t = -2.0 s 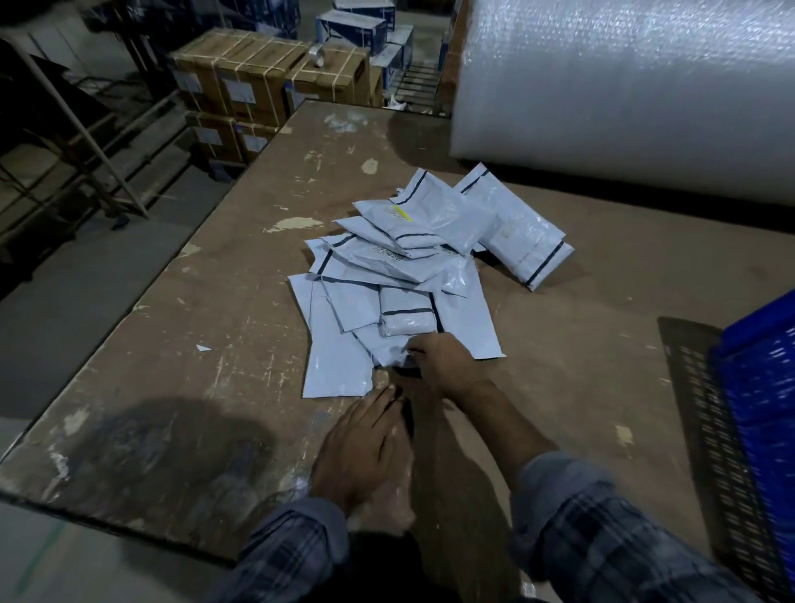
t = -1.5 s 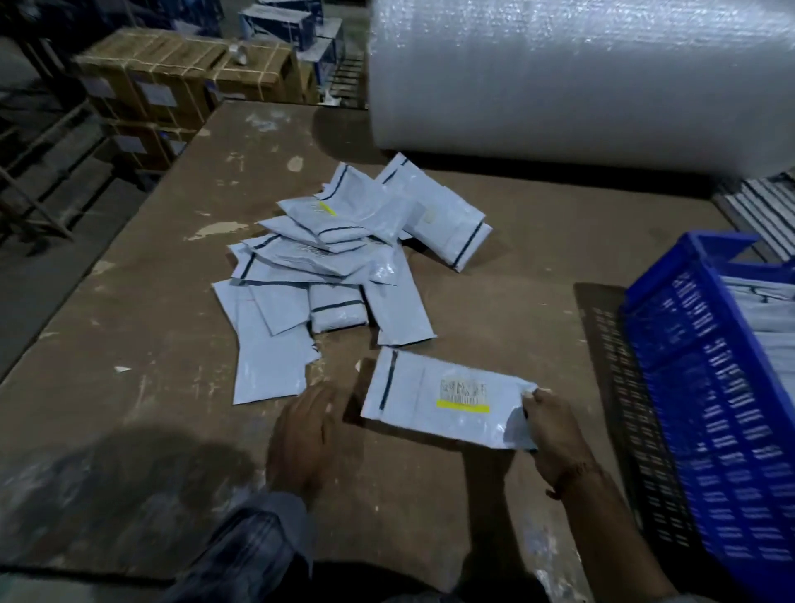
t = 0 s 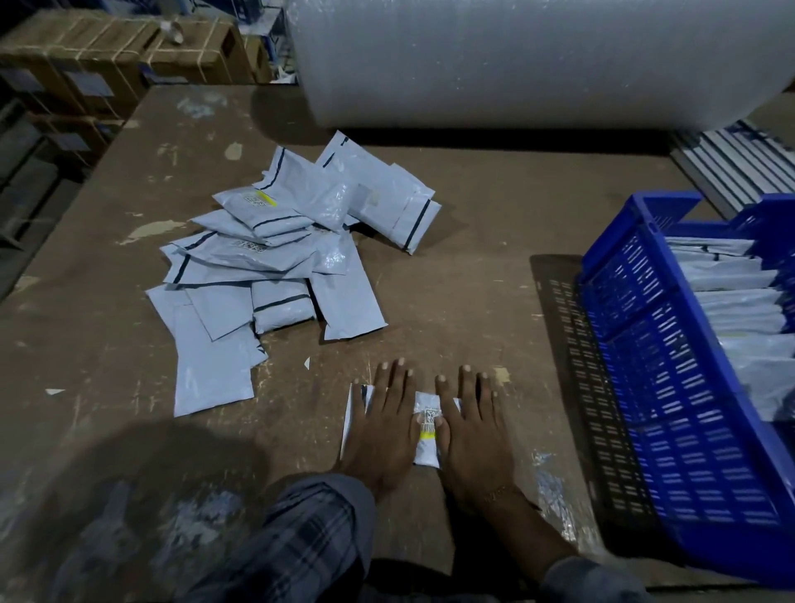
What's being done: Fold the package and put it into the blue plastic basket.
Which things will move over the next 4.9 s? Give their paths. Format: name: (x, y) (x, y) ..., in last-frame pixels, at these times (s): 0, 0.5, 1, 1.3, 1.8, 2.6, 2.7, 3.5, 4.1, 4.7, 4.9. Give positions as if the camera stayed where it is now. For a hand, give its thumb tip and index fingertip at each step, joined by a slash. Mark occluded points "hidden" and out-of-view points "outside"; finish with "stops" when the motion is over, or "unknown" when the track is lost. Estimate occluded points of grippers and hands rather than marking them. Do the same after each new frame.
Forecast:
white mailer package with yellow-marked barcode: (422, 426) (430, 429) (428, 428) (423, 433) (539, 346) (772, 397) (738, 401) (730, 400) (767, 397) stops
left hand: (418, 419)/(405, 372) (423, 426)/(408, 387) (417, 427)/(403, 390) (396, 405)/(380, 376) (446, 365)/(420, 342) (494, 372)/(451, 338) (495, 375)/(452, 341) (498, 377)/(452, 343) (377, 422)/(374, 385) (305, 413)/(315, 387) (303, 413)/(312, 385)
right hand: (446, 421)/(450, 380) (445, 412)/(448, 376) (442, 420)/(446, 378) (438, 445)/(454, 398) (590, 379)/(588, 361) outside outside/(792, 393) outside/(793, 371) (711, 320)/(722, 311) (376, 356)/(373, 351) (347, 357)/(348, 344)

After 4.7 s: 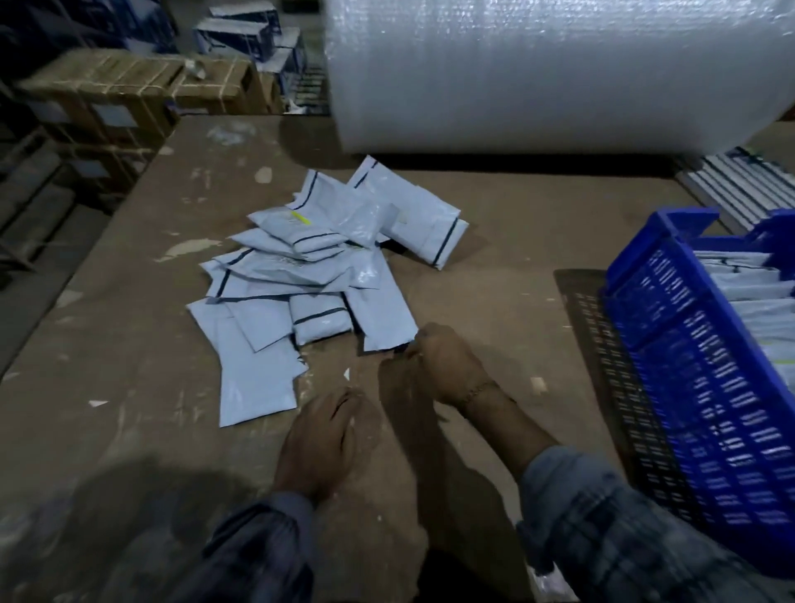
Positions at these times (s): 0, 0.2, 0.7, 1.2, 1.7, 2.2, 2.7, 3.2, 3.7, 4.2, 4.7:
white mailer package with barcode and black stripe: (381, 310) (383, 310) (429, 338) (444, 418) (445, 418) (445, 415) (443, 416) (445, 414) (444, 415) (460, 429) outside
left hand: (348, 423)/(355, 398) (347, 422)/(354, 396) (348, 422)/(353, 394) (379, 396)/(372, 372) (425, 406)/(421, 370) (427, 401)/(419, 369) (426, 401)/(419, 367) (433, 414)/(432, 380) (429, 406)/(426, 373) (460, 411)/(441, 398) outside
right hand: (419, 365)/(414, 361) (388, 367)/(385, 355) (465, 350)/(475, 337) (511, 404)/(520, 397) (458, 408)/(461, 377) (456, 401)/(459, 367) (457, 401)/(458, 369) (458, 409)/(458, 378) (456, 411)/(458, 381) (490, 430)/(490, 409) outside

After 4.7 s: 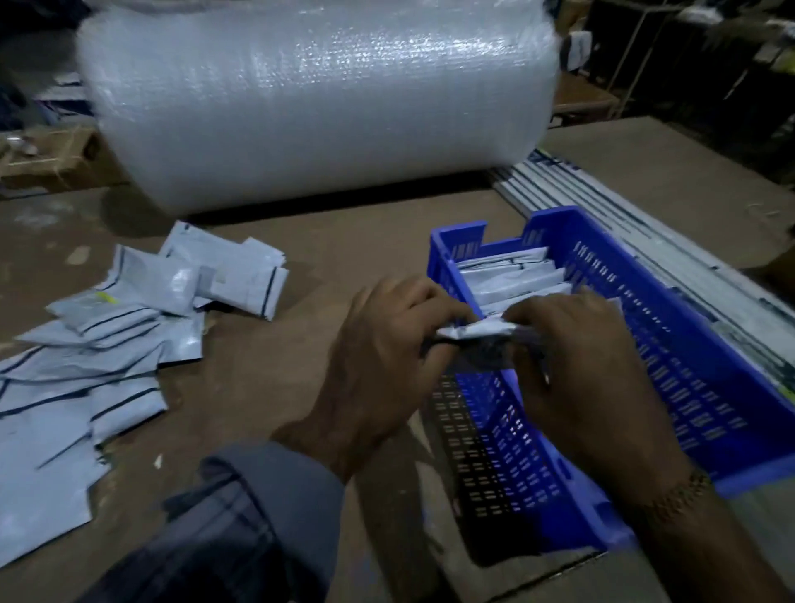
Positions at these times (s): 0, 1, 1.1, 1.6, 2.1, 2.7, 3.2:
white mailer package with barcode and black stripe: (487, 343) (564, 392) (562, 393) (567, 403) (557, 379) stops
left hand: (445, 341)/(465, 317) (503, 354)/(538, 323) (503, 354)/(539, 325) (503, 352)/(538, 325) (504, 353)/(539, 324) (505, 353)/(537, 323) (509, 348)/(538, 325)
right hand: (523, 352)/(512, 333) (593, 391)/(562, 363) (585, 394)/(554, 361) (573, 388)/(554, 371) (578, 380)/(559, 362) (587, 372)/(571, 335) (583, 365)/(568, 347)

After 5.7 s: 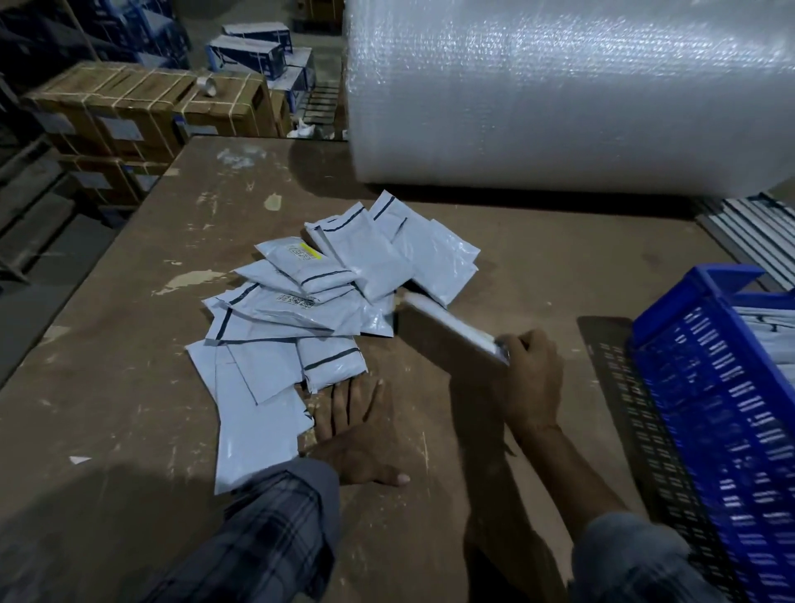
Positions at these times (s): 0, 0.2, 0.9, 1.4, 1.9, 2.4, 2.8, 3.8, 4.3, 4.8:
white mailer package with yellow-marked label: (455, 328) (467, 401) (479, 462) (475, 460) (474, 459) (475, 464) (476, 466) (478, 475) (481, 477) (698, 432)
right hand: (503, 375)/(503, 352) (518, 446)/(514, 417) (506, 450)/(513, 416) (494, 451)/(494, 418) (491, 460)/(493, 422) (494, 471)/(498, 432) (494, 466)/(497, 427) (500, 488)/(495, 444) (509, 480)/(514, 431) (784, 460)/(788, 440)

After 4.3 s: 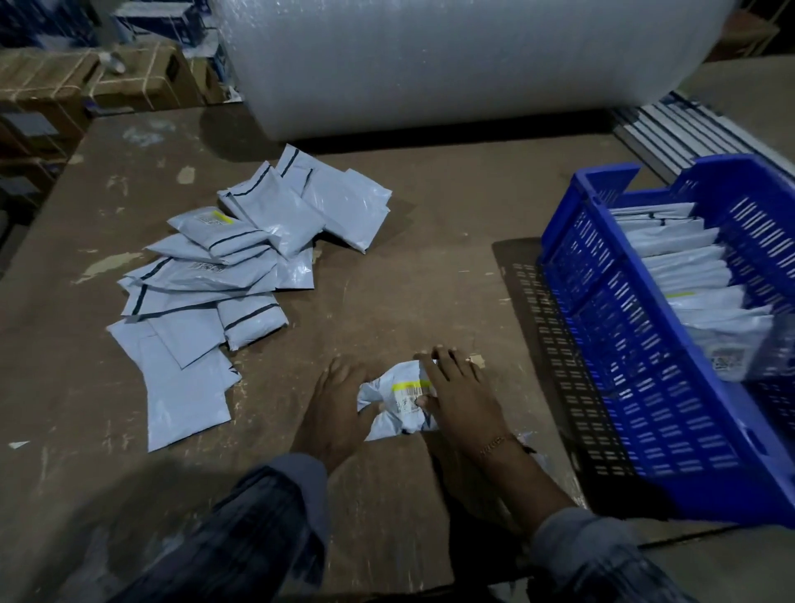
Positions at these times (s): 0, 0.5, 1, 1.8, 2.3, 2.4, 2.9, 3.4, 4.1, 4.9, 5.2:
white mailer package with yellow-marked label: (397, 399) (532, 315) outside (692, 364) (697, 370) (700, 371) (738, 368) (738, 368) hidden hidden hidden
small white mailer package with black stripe: (252, 318) (252, 318) (252, 318) (252, 318) (252, 318) (252, 318) (252, 318) (252, 318) (251, 318) (272, 334) (275, 336)
left hand: (381, 395)/(368, 372) (492, 327)/(499, 313) (775, 289)/(748, 293) (680, 304)/(716, 290) (673, 307)/(711, 295) (671, 306)/(705, 297) (583, 323)/(571, 287) (325, 392)/(310, 365) (269, 422)/(272, 389) stops
right hand: (423, 397)/(427, 354) (608, 327)/(605, 308) outside (760, 342)/(742, 326) (771, 343)/(759, 328) (771, 342)/(761, 326) (748, 307)/(753, 287) (507, 320)/(503, 300) (276, 366)/(262, 342) (296, 365)/(283, 347) (297, 363)/(282, 330)

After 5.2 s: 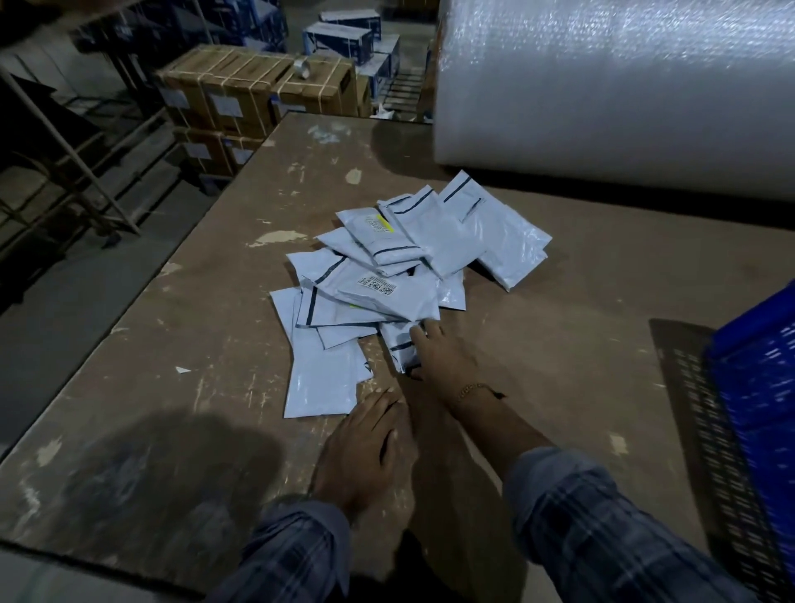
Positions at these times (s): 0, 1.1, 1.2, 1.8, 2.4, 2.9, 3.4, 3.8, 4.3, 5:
small white mailer package with black stripe: (404, 344) (511, 436) (506, 435) (497, 439) (493, 432) (495, 431) (492, 432) (494, 432) (495, 433) (517, 451)
left hand: (393, 430)/(397, 398) (479, 405)/(472, 367) (493, 404)/(484, 371) (491, 405)/(486, 373) (486, 399)/(483, 373) (490, 401)/(482, 373) (490, 403)/(487, 375) (484, 404)/(474, 374) (489, 406)/(474, 371) (499, 397)/(486, 373)
right hand: (425, 378)/(421, 342) (581, 428)/(595, 421) (552, 416)/(561, 401) (530, 418)/(531, 396) (529, 418)/(536, 392) (527, 423)/(534, 392) (527, 421)/(537, 390) (525, 419)/(532, 392) (521, 429)/(527, 401) (525, 490)/(533, 484)

